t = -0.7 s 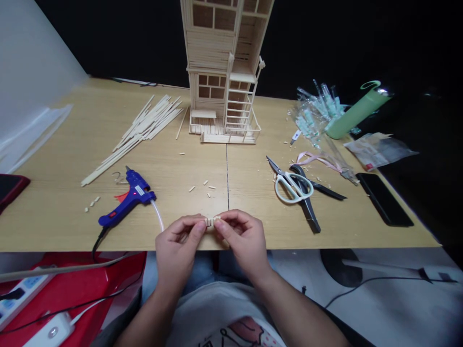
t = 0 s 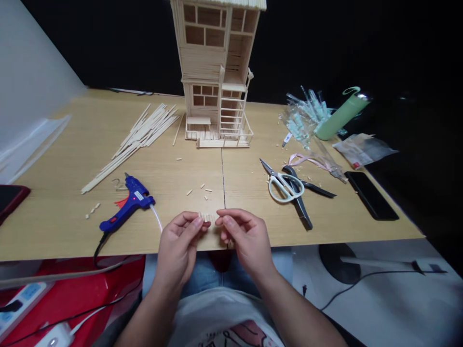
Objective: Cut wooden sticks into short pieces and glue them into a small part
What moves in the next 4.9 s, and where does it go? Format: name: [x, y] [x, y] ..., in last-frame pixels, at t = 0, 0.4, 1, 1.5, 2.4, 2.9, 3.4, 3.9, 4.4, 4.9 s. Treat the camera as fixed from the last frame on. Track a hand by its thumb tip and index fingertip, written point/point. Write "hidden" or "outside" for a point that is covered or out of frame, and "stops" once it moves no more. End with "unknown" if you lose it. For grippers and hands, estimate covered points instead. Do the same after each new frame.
small glued wooden stick assembly: [207, 219] [212, 222] [192, 219] [181, 215] [187, 211] [191, 211] [189, 212] [191, 211] stops
short wooden stick piece: [208, 190] [208, 190] [208, 190] [208, 190] [199, 203] [198, 205] [196, 207] [199, 208] stops
left hand: [205, 218]/[200, 219] [213, 222]/[206, 222] [195, 217]/[187, 220] [185, 213]/[180, 215] [190, 212]/[182, 209] [193, 213]/[186, 209] [192, 214]/[186, 211] [195, 211]/[188, 210] stops
right hand: [220, 218]/[216, 214] [218, 222]/[218, 226] [197, 220]/[199, 224] [215, 190]/[212, 189] [196, 198]/[198, 207] [195, 201]/[198, 211] [195, 204]/[197, 204] [198, 207]/[195, 203] [197, 208]/[197, 204] [195, 211]/[197, 207]

